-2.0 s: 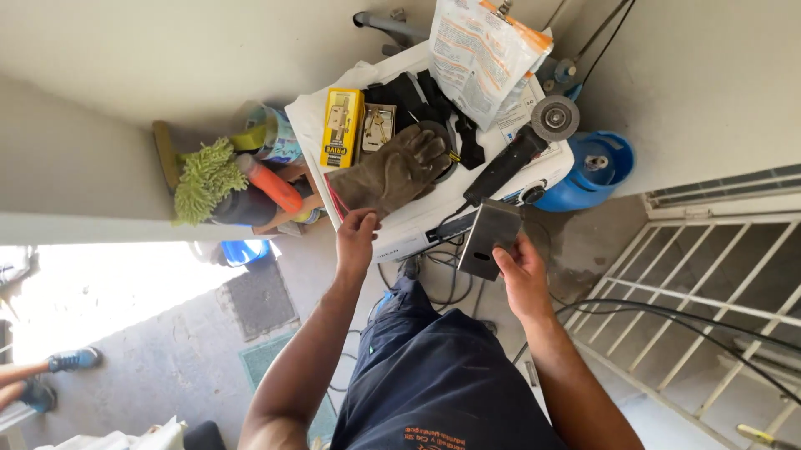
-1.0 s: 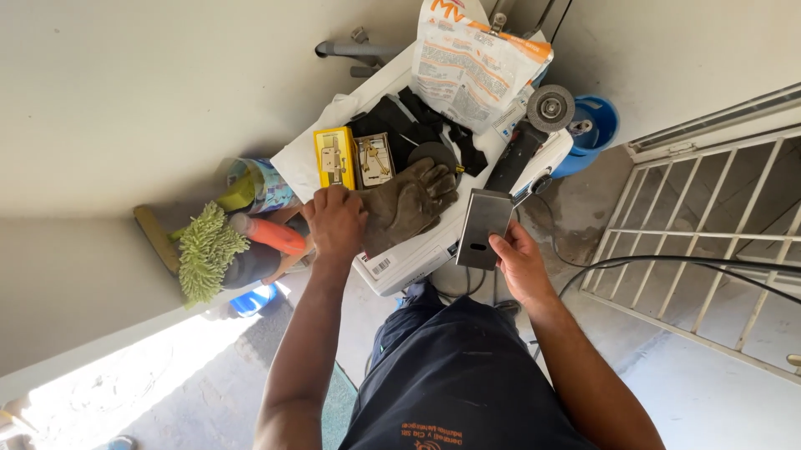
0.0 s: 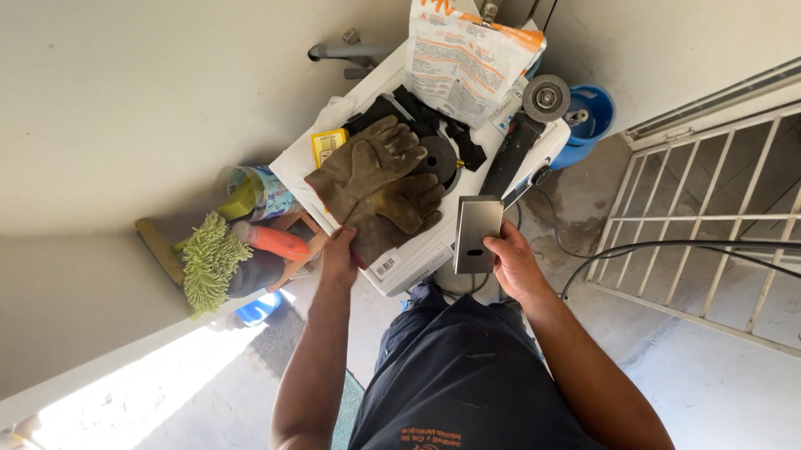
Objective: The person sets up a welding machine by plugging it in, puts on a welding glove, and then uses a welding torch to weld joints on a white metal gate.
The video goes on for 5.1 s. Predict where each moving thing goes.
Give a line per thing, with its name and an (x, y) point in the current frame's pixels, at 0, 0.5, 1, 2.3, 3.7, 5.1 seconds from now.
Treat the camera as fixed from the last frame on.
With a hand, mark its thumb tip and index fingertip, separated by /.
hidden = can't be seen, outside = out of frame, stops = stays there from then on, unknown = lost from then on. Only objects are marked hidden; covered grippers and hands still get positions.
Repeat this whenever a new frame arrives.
metal lock box: (478, 234) (461, 228) (493, 215) (549, 208) (648, 284) outside
leather welding glove with red trim: (398, 215) (419, 239) (464, 239) (503, 207) (686, 218) hidden
left hand: (357, 227)/(354, 219) (431, 233)/(419, 236) (446, 234)/(437, 236) (509, 255)/(502, 212) (754, 194)/(762, 165) outside
right hand: (480, 235)/(482, 224) (465, 236)/(462, 209) (474, 242)/(484, 243) (518, 224)/(523, 234) (614, 294)/(611, 291) outside

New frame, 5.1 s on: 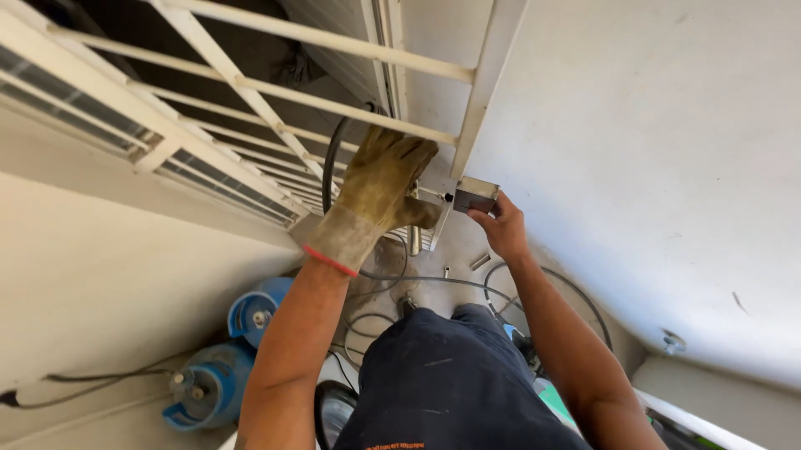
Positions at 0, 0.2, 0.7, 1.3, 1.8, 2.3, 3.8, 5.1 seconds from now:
metal lock box: (476, 195) (461, 192) (444, 187) (448, 182) (384, 209) (373, 204) (401, 227) (458, 172)
black welding torch: hidden hidden (378, 120) (378, 120) (378, 120) (378, 120) (473, 277) (489, 169)
left hand: (441, 224)/(436, 154) (442, 216)/(446, 169) (448, 198)/(453, 174) (442, 204)/(448, 182) (374, 216)/(361, 184) (382, 201)/(377, 170) (420, 252)/(415, 206) (461, 196)/(450, 170)
right hand: (465, 213)/(480, 201) (455, 209)/(465, 193) (438, 211)/(448, 196) (442, 248)/(445, 248) (459, 187)/(460, 174) (440, 174)/(428, 173) (492, 342)/(479, 318) (463, 193)/(475, 184)

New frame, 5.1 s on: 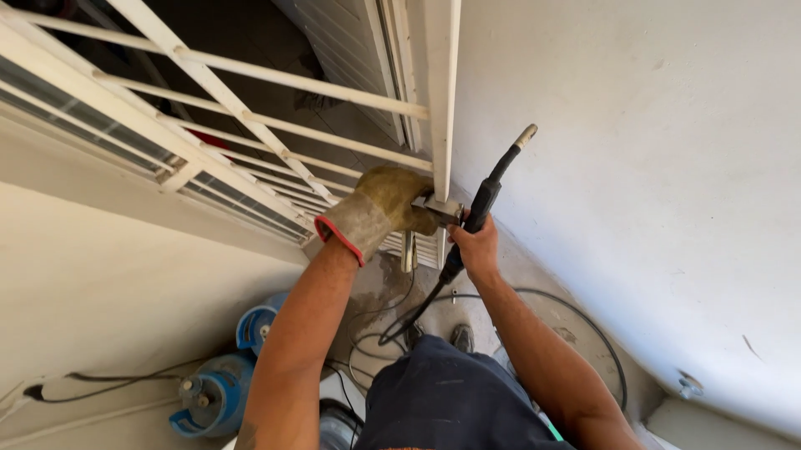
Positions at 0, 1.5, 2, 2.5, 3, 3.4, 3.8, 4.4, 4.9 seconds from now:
black welding torch: (482, 204) (459, 203) (473, 224) (450, 216) (448, 221) (493, 273) (500, 281) (487, 291) (491, 290)
left hand: (435, 234)/(429, 208) (446, 225)/(440, 199) (454, 219)/(440, 201) (454, 224)/(443, 201) (453, 222)/(447, 198) stops
right hand: (450, 228)/(463, 219) (433, 213)/(447, 213) (449, 240)/(457, 222) (434, 231)/(440, 221) (437, 241)/(440, 227) (481, 285)/(483, 263) (490, 288)/(493, 267) (493, 293)/(474, 286) (504, 288)/(480, 286)

